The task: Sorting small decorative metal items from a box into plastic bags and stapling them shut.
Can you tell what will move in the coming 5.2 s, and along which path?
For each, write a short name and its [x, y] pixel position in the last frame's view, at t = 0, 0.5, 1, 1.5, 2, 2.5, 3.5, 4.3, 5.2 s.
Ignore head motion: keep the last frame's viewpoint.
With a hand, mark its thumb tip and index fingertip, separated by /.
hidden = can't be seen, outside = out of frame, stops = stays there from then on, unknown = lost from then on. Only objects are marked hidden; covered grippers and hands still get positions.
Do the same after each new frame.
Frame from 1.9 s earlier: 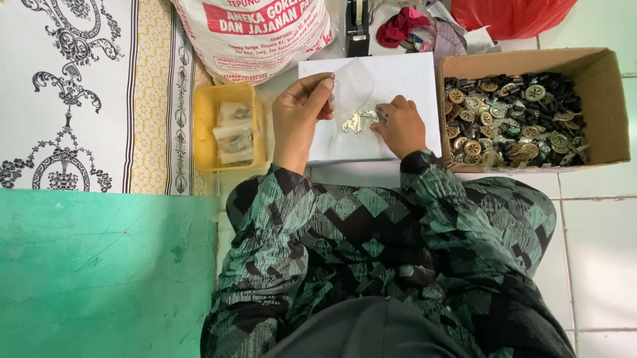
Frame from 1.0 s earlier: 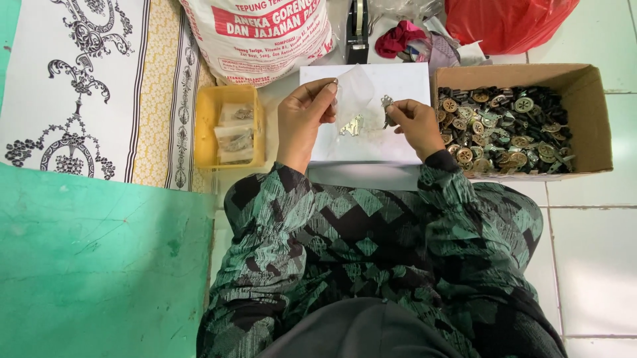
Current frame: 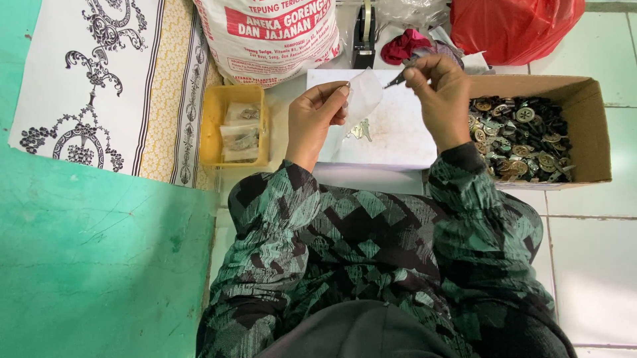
clear plastic bag: [358, 104] [350, 110] [353, 101] [349, 98] [354, 98] [355, 99] [339, 105] [346, 100] [364, 107]
bunch of small metal pieces: [397, 79] [354, 104] hidden hidden hidden hidden hidden hidden hidden
bunch of small metal pieces: hidden hidden hidden [358, 128] [370, 127] [396, 75] hidden hidden hidden
bunch of small metal pieces: hidden hidden hidden hidden hidden hidden [353, 127] [362, 123] [386, 124]
left hand: [345, 90]/[348, 86] [342, 90]/[345, 85] [337, 86]/[339, 82] [336, 87]/[337, 83] [339, 88]/[340, 84] [341, 89]/[345, 84] [316, 82]/[320, 80] [329, 87]/[331, 84] [348, 92]/[349, 89]
right hand: [405, 70]/[411, 68] [354, 98]/[359, 92] [382, 79]/[380, 75] [359, 132]/[361, 126] [375, 121]/[372, 114] [403, 67]/[409, 56] [368, 84]/[370, 70] [364, 129]/[367, 118] [384, 121]/[387, 113]

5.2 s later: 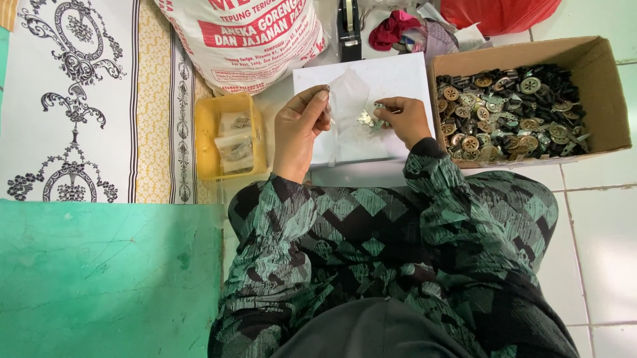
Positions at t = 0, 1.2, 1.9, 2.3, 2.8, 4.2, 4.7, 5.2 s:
clear plastic bag: [345, 107] [326, 132] [339, 104] [343, 106] [339, 108] [325, 131] [328, 123] [316, 111]
bunch of small metal pieces: hidden [354, 136] [363, 119] [364, 125] [375, 122] [330, 104] hidden hidden
small gold metal piece: hidden hidden hidden hidden hidden [337, 147] [337, 147] [351, 130]
left hand: [325, 95]/[328, 91] [318, 102]/[325, 96] [319, 92]/[322, 87] [321, 93]/[323, 89] [317, 95]/[319, 91] [316, 100]/[320, 95] [312, 100]/[316, 94] [291, 96]/[296, 90]
right hand: [376, 114]/[378, 105] [321, 108]/[318, 105] [363, 123]/[373, 113] [365, 129]/[369, 120] [374, 116]/[373, 116] [327, 102]/[332, 95] [323, 90]/[320, 77] [348, 135]/[350, 126]

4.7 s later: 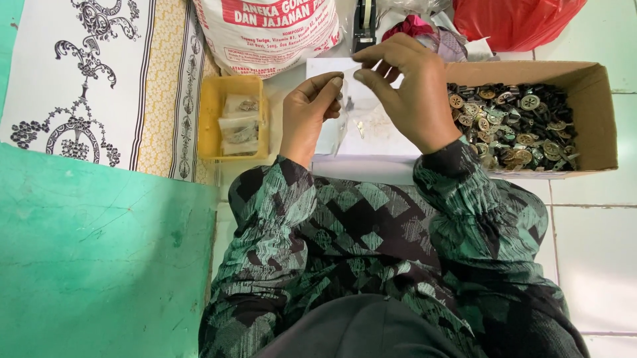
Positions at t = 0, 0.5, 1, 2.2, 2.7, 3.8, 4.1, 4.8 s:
clear plastic bag: [350, 107] [339, 95] [349, 94] [362, 118] [383, 97] [369, 96] [365, 102] [368, 103]
left hand: [338, 81]/[342, 77] [318, 75]/[321, 71] [331, 76]/[331, 73] [350, 98]/[349, 89] [359, 171]/[355, 145] [349, 143]/[345, 128] [352, 142]/[350, 136] [357, 135]/[349, 117]
right hand: [355, 71]/[355, 57] [357, 128]/[359, 120] [369, 132]/[367, 127] [357, 116]/[349, 112] [381, 98]/[358, 104] [392, 98]/[404, 77] [374, 138]/[373, 127] [377, 133]/[389, 122]

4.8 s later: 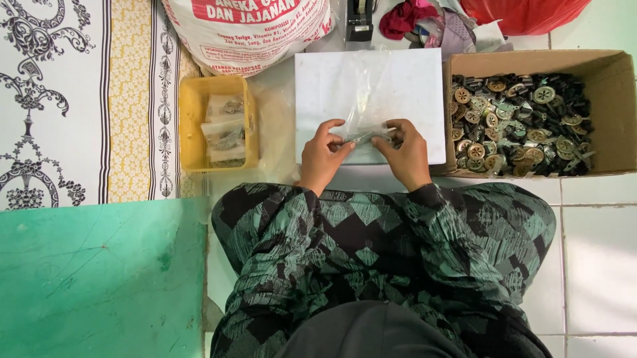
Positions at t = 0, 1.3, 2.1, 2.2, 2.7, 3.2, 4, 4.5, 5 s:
clear plastic bag: [363, 107] [361, 117] [363, 104] [365, 108] [363, 103] [363, 104] [364, 128] [363, 126] [358, 121]
left hand: [352, 144]/[343, 124] [357, 156]/[356, 146] [368, 186]/[373, 149] [364, 186]/[376, 144] [368, 182]/[376, 139] [377, 175]/[375, 134] [347, 137]/[339, 126] [350, 134]/[318, 99] [359, 135]/[359, 123]
right hand: [374, 141]/[387, 128] [367, 162]/[368, 148] [357, 132]/[347, 106] [356, 122]/[344, 97] [350, 70]/[360, 37] [370, 50]/[374, 42] [375, 126]/[374, 122] [382, 94]/[388, 93] [376, 82]/[382, 78]

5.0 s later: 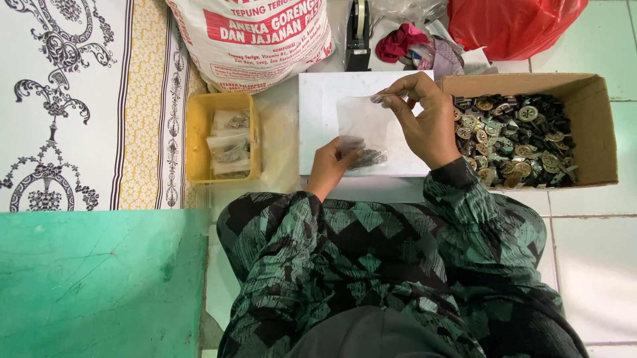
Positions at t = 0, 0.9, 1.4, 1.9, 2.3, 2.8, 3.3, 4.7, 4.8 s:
clear plastic bag: [363, 133] [363, 124] [364, 136] [368, 128] [363, 116] [365, 125] [366, 110] [366, 134] [366, 135]
left hand: [362, 148]/[362, 137] [384, 164]/[379, 131] [352, 131]/[352, 124] [353, 144]/[355, 128] [369, 192]/[363, 165] [370, 192]/[371, 151] [382, 154]/[377, 125] [351, 135]/[353, 123] [351, 136]/[353, 123]
right hand: [382, 97]/[387, 94] [376, 95]/[376, 91] [376, 120]/[374, 120] [391, 115]/[396, 104] [362, 159]/[346, 136] [349, 104]/[348, 78] [372, 70]/[376, 68] [359, 140]/[359, 111] [373, 127]/[379, 101]

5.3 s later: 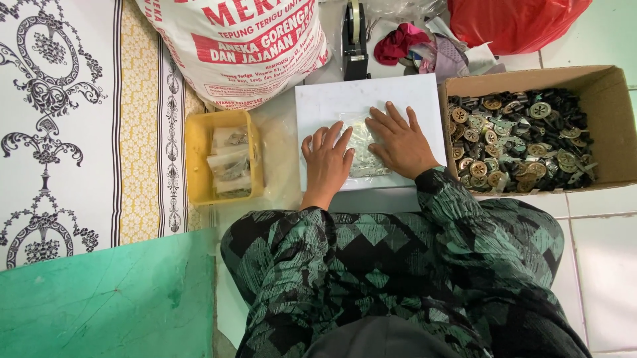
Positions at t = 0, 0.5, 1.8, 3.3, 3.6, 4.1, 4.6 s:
left hand: [350, 149]/[351, 132] [351, 148]/[352, 131] [344, 126]/[341, 119] [340, 128]/[349, 127] [346, 132]/[350, 130] [350, 133]/[347, 123] [353, 137]/[349, 131]
right hand: [368, 145]/[366, 122] [370, 140]/[368, 118] [373, 124]/[374, 115] [384, 121]/[380, 121] [386, 127]/[381, 127] [381, 128]/[381, 120] [380, 132]/[380, 124]

